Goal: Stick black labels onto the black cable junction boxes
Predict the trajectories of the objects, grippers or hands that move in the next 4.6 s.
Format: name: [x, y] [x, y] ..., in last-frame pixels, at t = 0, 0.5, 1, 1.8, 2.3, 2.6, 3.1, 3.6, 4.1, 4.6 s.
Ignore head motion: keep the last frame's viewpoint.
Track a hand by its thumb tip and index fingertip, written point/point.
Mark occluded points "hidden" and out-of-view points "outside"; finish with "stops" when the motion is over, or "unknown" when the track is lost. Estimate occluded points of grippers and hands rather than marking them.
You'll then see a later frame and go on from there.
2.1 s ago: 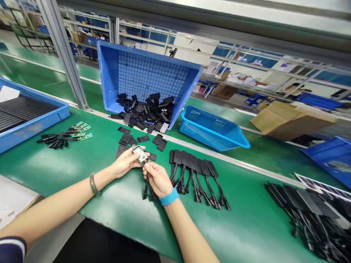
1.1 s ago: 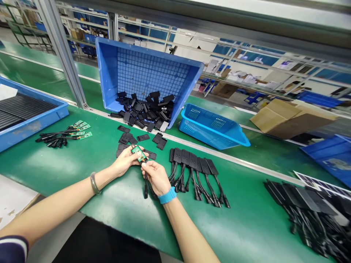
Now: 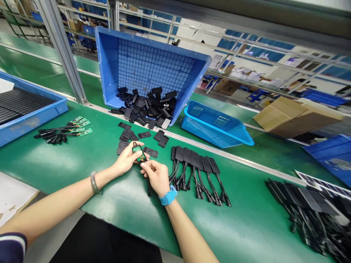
green circuit board with cables: [139, 153] [139, 155] [135, 146] [144, 160] [147, 157] [180, 149] hidden hidden hidden hidden
flat black plastic cover: [152, 153] [152, 153] [149, 154] [146, 158] [148, 155] [181, 147] hidden hidden hidden hidden
green circuit board with cables: hidden hidden hidden hidden hidden hidden hidden [141, 143] [159, 145] [145, 148]
black plastic housing shell: [159, 136] [159, 136] [159, 136] [159, 136] [159, 136] [159, 136] [159, 136] [159, 136] [156, 133] [141, 155]
left hand: [145, 150]/[143, 146] [145, 152]/[143, 146] [142, 151]/[140, 146] [150, 171]/[149, 163] [151, 173]/[153, 150] [152, 172]/[153, 150] [76, 131]/[80, 131] [118, 142]/[120, 137] [156, 136]/[154, 134] [142, 154]/[145, 151]
right hand: [141, 163]/[141, 169] [140, 161]/[142, 170] [153, 158]/[150, 153] [149, 157]/[153, 150] [142, 160]/[152, 145] [178, 154]/[183, 147] [165, 153]/[164, 148] [149, 156]/[145, 150] [161, 152]/[160, 156] [150, 155]/[150, 156]

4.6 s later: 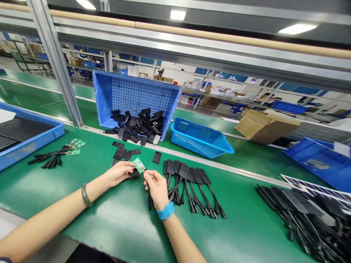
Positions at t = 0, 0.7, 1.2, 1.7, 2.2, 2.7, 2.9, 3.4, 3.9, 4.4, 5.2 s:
green circuit board with cables: [139, 165] [136, 170] [132, 171] [133, 172] [132, 171] [136, 168] [147, 162] [135, 169] [132, 172] [132, 173] [126, 161]
black plastic housing shell: [134, 172] [132, 170] [131, 169] [131, 169] [130, 168] [133, 167] [134, 170] [132, 168] [131, 169] [129, 170] [125, 158]
left hand: [136, 172]/[139, 169] [137, 174]/[138, 164] [138, 168]/[136, 166] [136, 168]/[135, 161] [136, 168]/[136, 159] [139, 172]/[139, 161] [138, 172]/[138, 163] [139, 174]/[138, 162] [137, 169]/[135, 167] [137, 169]/[135, 167] [134, 165]/[133, 160]
right hand: [144, 172]/[144, 173] [142, 176]/[145, 178] [135, 180]/[141, 181] [136, 182]/[134, 189] [137, 180]/[134, 188] [142, 175]/[139, 186] [152, 170]/[149, 180] [140, 178]/[138, 187] [135, 182]/[138, 191] [134, 183]/[135, 192] [140, 158]/[137, 154]

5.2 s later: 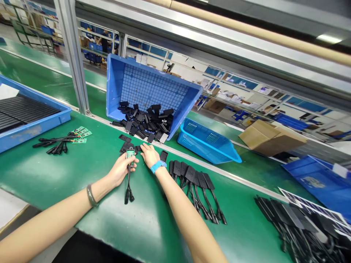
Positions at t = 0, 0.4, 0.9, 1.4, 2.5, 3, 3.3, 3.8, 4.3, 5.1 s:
green circuit board with cables: [130, 155] [140, 160] [144, 175] [143, 177] hidden hidden hidden hidden hidden hidden
black plastic housing shell: [131, 153] [141, 158] hidden hidden hidden hidden hidden hidden hidden hidden
flat black plastic cover: [139, 148] [155, 155] [146, 173] [144, 175] hidden hidden hidden hidden hidden hidden
green circuit board with cables: hidden hidden hidden hidden hidden [157, 157] [154, 157] [142, 160] [141, 165] [137, 168]
black plastic housing shell: [163, 156] [163, 156] [163, 156] [163, 156] [163, 156] [163, 156] [155, 159] [138, 164] stops
left hand: [138, 160]/[136, 155] [146, 172]/[144, 162] [149, 190]/[150, 176] [150, 188]/[151, 172] [58, 138]/[60, 141] [150, 159]/[149, 157] [158, 162]/[152, 157] [141, 157]/[141, 161] [143, 167]/[144, 156] [143, 164]/[140, 160]
right hand: [142, 153]/[140, 149] [159, 158]/[158, 149] [148, 174]/[152, 166] [148, 170]/[144, 171] [148, 176]/[143, 169] [157, 169]/[155, 162] [154, 168]/[153, 165] [147, 172]/[146, 170] [147, 178]/[146, 177] [138, 179]/[139, 188]

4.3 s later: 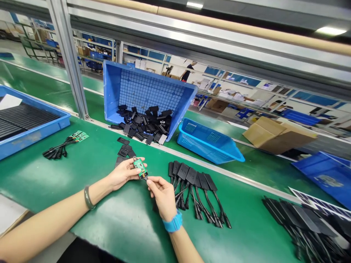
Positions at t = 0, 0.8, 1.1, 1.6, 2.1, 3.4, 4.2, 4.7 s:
green circuit board with cables: [140, 168] [137, 171] [137, 170] [136, 170] [134, 165] [137, 166] [142, 177] [183, 166]
flat black plastic cover: hidden hidden hidden hidden hidden [150, 169] [143, 176] [183, 164]
left hand: [142, 170]/[144, 159] [142, 167]/[140, 162] [142, 166]/[140, 163] [142, 165]/[139, 163] [137, 160]/[136, 158] [141, 180]/[142, 169] [146, 187]/[147, 177] [144, 187]/[146, 169]
right hand: [147, 180]/[146, 179] [138, 182]/[139, 192] [139, 182]/[138, 190] [141, 180]/[138, 188] [140, 179]/[138, 185] [155, 167]/[156, 166] [149, 167]/[145, 170] [187, 167]/[188, 160]

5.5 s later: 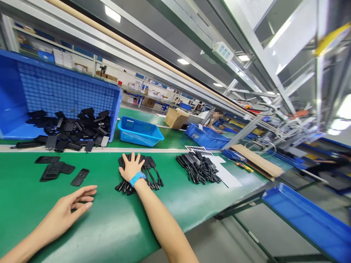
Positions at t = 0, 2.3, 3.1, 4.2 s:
green circuit board with cables: hidden [95, 170] [100, 171] [91, 187]
black plastic housing shell: hidden hidden [78, 153] [88, 186]
left hand: [91, 202]/[97, 190] [58, 185]/[62, 180] [78, 161]/[82, 152] [93, 180]/[95, 177]
right hand: [119, 169]/[124, 154] [100, 186]/[94, 182] [107, 177]/[108, 175] [97, 191]/[106, 188]

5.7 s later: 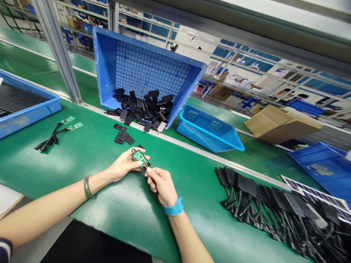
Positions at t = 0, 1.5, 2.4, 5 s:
green circuit board with cables: [140, 159] [135, 155] [138, 159] [182, 167]
flat black plastic cover: [140, 148] [140, 148] [158, 167] [182, 165]
green circuit board with cables: [76, 126] [76, 126] [76, 126] [150, 154]
left hand: [144, 162]/[144, 152] [138, 150]/[136, 147] [145, 172]/[143, 158] [133, 134]/[133, 128]
right hand: [146, 167]/[145, 176] [141, 168]/[140, 171] [161, 160]/[159, 154] [152, 160]/[149, 153]

